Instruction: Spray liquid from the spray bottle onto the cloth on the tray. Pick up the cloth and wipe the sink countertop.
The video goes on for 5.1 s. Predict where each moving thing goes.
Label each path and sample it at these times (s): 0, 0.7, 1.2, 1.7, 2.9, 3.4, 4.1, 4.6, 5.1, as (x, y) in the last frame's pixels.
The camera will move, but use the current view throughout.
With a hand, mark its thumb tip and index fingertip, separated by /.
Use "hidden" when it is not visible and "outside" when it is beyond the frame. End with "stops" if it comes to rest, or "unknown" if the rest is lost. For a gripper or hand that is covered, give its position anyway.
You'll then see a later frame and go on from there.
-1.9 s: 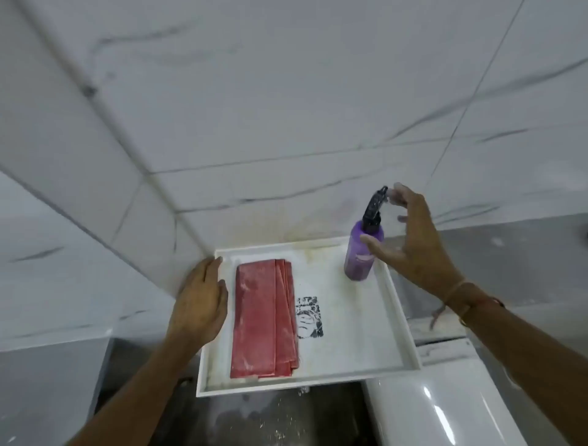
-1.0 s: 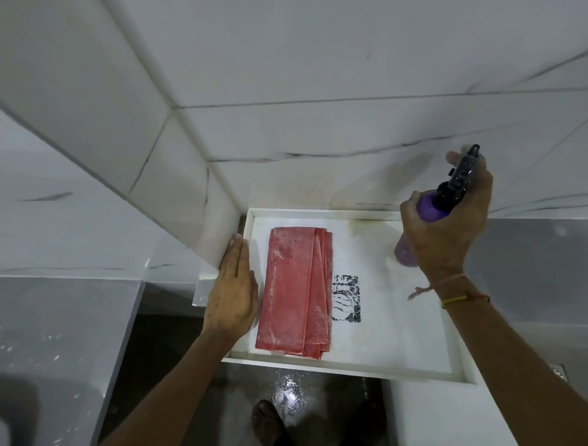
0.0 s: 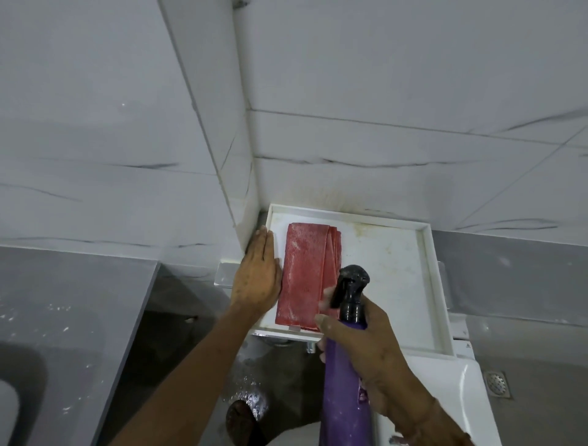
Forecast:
purple spray bottle: (345, 379) (336, 367) (332, 364) (335, 366) (330, 374) (337, 364) (418, 223) (416, 220) (422, 219)
left hand: (278, 257)/(266, 231) (279, 255)/(265, 229) (278, 256)/(265, 229) (276, 256)/(264, 228) (274, 262)/(260, 233) (276, 262)/(261, 234) (280, 264)/(264, 238) (298, 241)/(281, 239) (310, 236)/(307, 237)
right hand: (311, 318)/(319, 300) (313, 296)/(319, 291) (308, 296)/(312, 287) (313, 295)/(320, 294) (309, 297)/(315, 304) (329, 286)/(334, 289) (420, 188)/(441, 171) (409, 189)/(442, 180) (413, 271)/(424, 261)

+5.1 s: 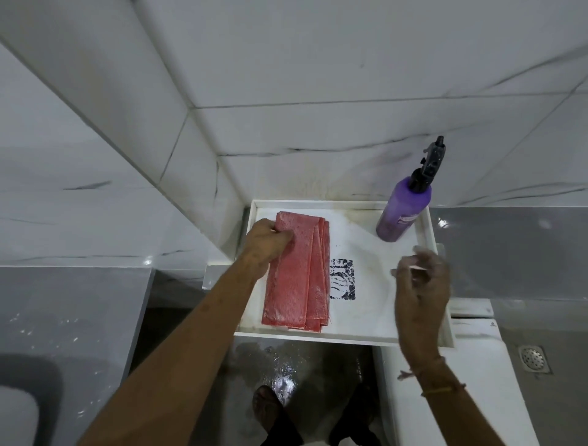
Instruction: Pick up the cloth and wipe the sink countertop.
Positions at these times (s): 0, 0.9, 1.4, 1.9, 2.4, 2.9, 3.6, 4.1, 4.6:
folded red cloth: (298, 270) (117, 333) outside (15, 299) (44, 299) (87, 304) (96, 356) (99, 379) (57, 425)
left hand: (293, 230)/(289, 231) (96, 295)/(96, 276) outside outside outside outside outside outside (77, 393)/(50, 404)
right hand: (400, 261)/(412, 248) (110, 298)/(106, 287) outside outside (25, 330)/(9, 306) (68, 329)/(61, 302) (65, 400)/(55, 361) (71, 423)/(71, 383) outside

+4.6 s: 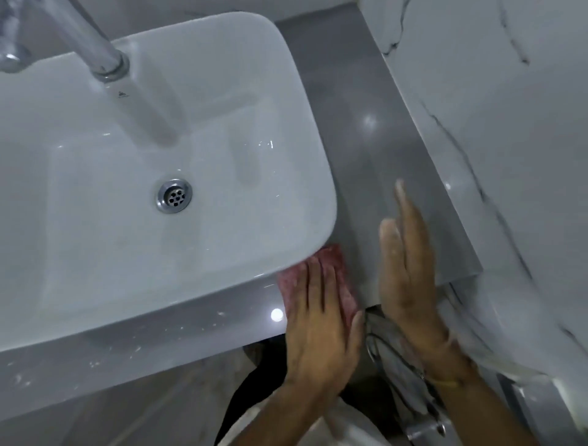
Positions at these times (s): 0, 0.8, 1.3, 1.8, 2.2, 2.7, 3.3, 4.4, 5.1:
folded red cloth: (318, 290) (133, 350) (130, 359) outside outside outside outside outside outside
left hand: (362, 306)/(328, 264) (157, 353)/(141, 324) (141, 367)/(131, 340) outside outside outside outside outside/(2, 318) outside
right hand: (386, 219)/(399, 182) (229, 220)/(261, 172) outside outside outside outside outside outside outside

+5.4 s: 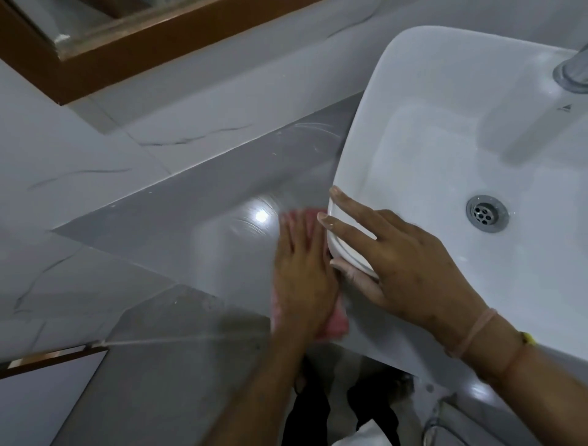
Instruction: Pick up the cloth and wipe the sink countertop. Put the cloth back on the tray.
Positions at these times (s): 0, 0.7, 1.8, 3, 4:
folded red cloth: (309, 274) (284, 286) (293, 231) (271, 264) outside
left hand: (331, 248)/(319, 215) (291, 267)/(282, 232) (311, 214)/(307, 179) (274, 225)/(277, 223) outside
right hand: (334, 259)/(325, 214) (336, 259)/(326, 216) (343, 255)/(334, 214) (283, 288)/(290, 284) outside

